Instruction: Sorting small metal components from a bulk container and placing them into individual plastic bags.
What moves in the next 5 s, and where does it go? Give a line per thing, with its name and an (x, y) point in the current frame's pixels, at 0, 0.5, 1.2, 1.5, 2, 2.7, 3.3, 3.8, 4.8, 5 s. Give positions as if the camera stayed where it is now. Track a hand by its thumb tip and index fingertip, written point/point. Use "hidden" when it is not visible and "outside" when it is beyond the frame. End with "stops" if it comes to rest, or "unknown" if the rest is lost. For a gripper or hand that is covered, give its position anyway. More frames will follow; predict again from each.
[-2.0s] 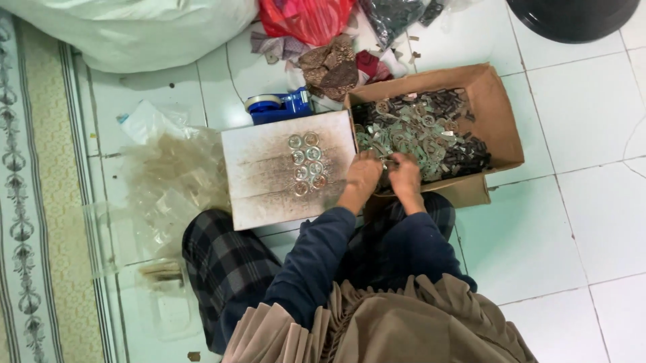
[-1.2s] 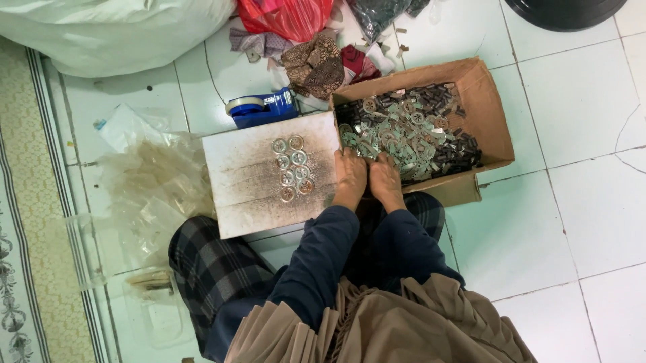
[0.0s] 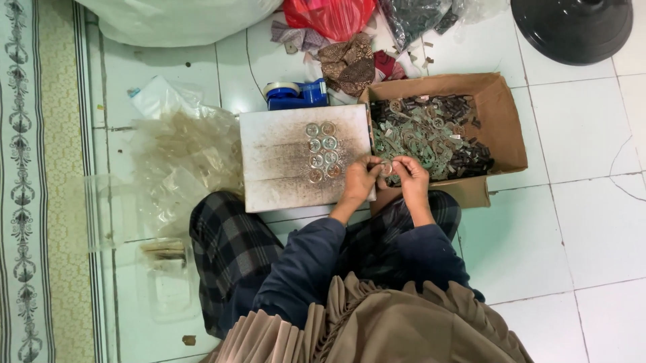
small clear plastic bag: hidden hidden hidden hidden hidden hidden hidden hidden (243, 191) (260, 200)
round metal buckle: (388, 167) (344, 184) (341, 184) (341, 183) (339, 184) (336, 186) (324, 186) (312, 186) stops
round metal buckle: hidden hidden hidden hidden (317, 189) (320, 190) (314, 194) (296, 183) stops
left hand: (383, 167)/(380, 163) (341, 188)/(341, 183) (333, 189)/(336, 182) (327, 191)/(331, 185) (304, 192)/(309, 185) (317, 192)/(320, 183) (272, 189)/(275, 180) (184, 203)/(187, 194) (182, 212)/(184, 201) (214, 208)/(215, 197)
right hand: (395, 164)/(393, 159) (345, 188)/(349, 180) (338, 191)/(344, 174) (336, 191)/(345, 175) (321, 197)/(326, 180) (331, 186)/(335, 174) (306, 187)/(304, 177) (215, 189)/(211, 180) (278, 189)/(275, 184) (308, 207)/(291, 191)

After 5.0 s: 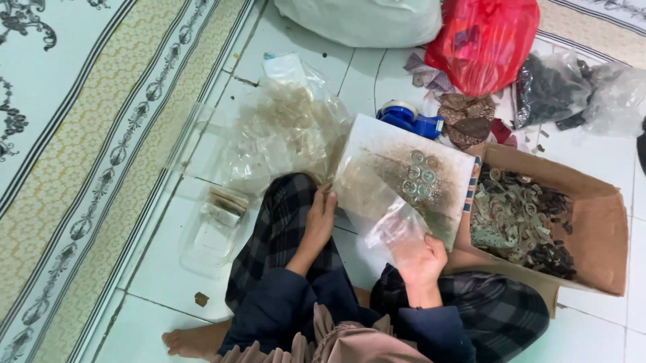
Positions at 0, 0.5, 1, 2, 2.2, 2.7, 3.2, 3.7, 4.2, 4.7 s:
small clear plastic bag: (378, 207) (388, 215) (386, 205) (396, 173) (410, 166) (434, 163) (401, 162) (424, 169) (449, 179) (444, 173)
round metal buckle: (411, 206) (411, 206) (411, 206) (411, 206) (408, 205) (403, 204) (398, 203) (405, 220) hidden hidden
round metal buckle: (427, 210) (427, 210) (427, 210) (427, 210) (425, 209) (419, 208) (414, 206) hidden hidden hidden
round metal buckle: (423, 217) (423, 217) (423, 217) (420, 205) (430, 203) (448, 157) hidden hidden hidden hidden
left hand: (334, 194)/(330, 185) (347, 204)/(337, 185) (415, 257)/(407, 214) (387, 186)/(396, 176) (411, 168)/(414, 162) (427, 153)/(426, 148) (394, 152)/(393, 149) (416, 157)/(415, 157) (443, 160)/(439, 161) (434, 154)/(430, 156)
right hand: (428, 235)/(413, 213) (440, 244)/(439, 239) (408, 232)/(432, 218) (412, 204)/(430, 193) (423, 203)/(434, 199) (440, 161)/(453, 153) (386, 218)/(396, 201) (400, 231)/(401, 219) (457, 170)/(468, 159) (409, 205)/(414, 189)

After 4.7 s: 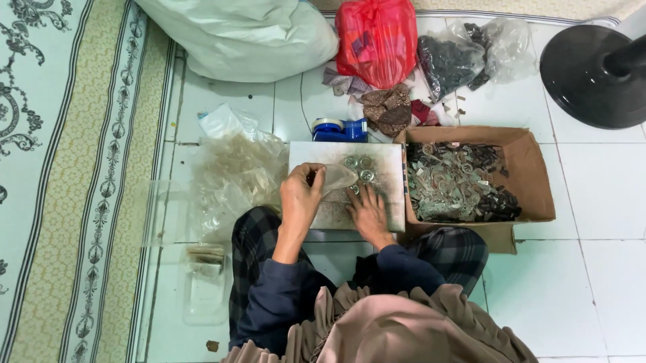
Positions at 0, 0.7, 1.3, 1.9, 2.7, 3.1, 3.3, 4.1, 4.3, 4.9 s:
round metal buckle: (366, 175) (366, 175) hidden hidden hidden (354, 189) (354, 187) (362, 161) hidden hidden
round metal buckle: (353, 190) (359, 225) hidden hidden hidden hidden hidden hidden hidden hidden
round metal buckle: (366, 189) (369, 222) (361, 180) hidden hidden hidden hidden hidden hidden hidden
right hand: (348, 207)/(348, 192) (365, 232)/(356, 225) (368, 180)/(361, 176) (350, 184)/(353, 172) (354, 204)/(351, 195) (348, 196)/(355, 185) (349, 194)/(359, 181) (351, 163)/(366, 158) (321, 172)/(328, 162) (359, 176)/(353, 162)

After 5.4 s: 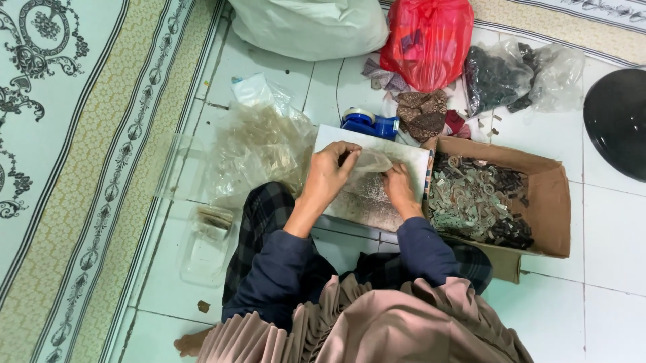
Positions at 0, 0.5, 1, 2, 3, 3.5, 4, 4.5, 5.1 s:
small clear plastic bag: (365, 164) (371, 170) (353, 175) (381, 182) (378, 168) (367, 188) (384, 148) (372, 196) (376, 200)
left hand: (354, 153)/(356, 151) (358, 155)/(361, 155) (351, 149)/(354, 149) (333, 159)/(339, 155) (334, 177)/(338, 173) (340, 185)/(345, 180) (331, 188)/(337, 183) (343, 182)/(347, 175) (376, 205)/(381, 193)
right hand: (384, 178)/(383, 170) (388, 176)/(394, 169) (360, 156)/(362, 141) (381, 175)/(391, 171) (383, 173)/(387, 173) (370, 218)/(372, 212) (394, 144)/(396, 141) (378, 228)/(377, 219) (388, 242)/(381, 235)

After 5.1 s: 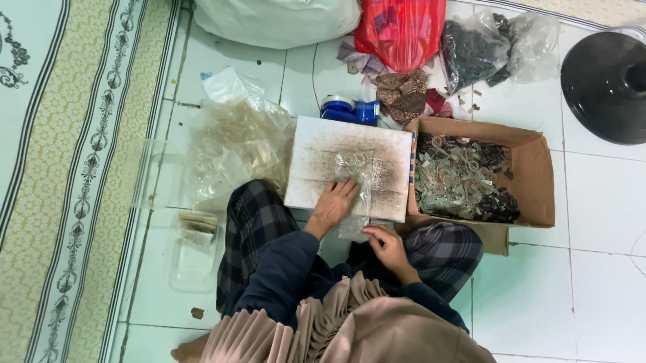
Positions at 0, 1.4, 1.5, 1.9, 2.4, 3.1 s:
small clear plastic bag: (353, 194) (356, 181) (360, 183) (360, 181) (358, 201) (354, 194)
left hand: (354, 198)/(359, 184) (336, 203)/(348, 185) (342, 203)/(350, 190) (341, 209)/(351, 198) (347, 229)/(350, 226) (338, 205)/(336, 201)
right hand: (369, 236)/(361, 230) (389, 200)/(377, 183) (384, 201)/(373, 184) (389, 207)/(373, 195) (383, 236)/(373, 214) (368, 203)/(375, 196)

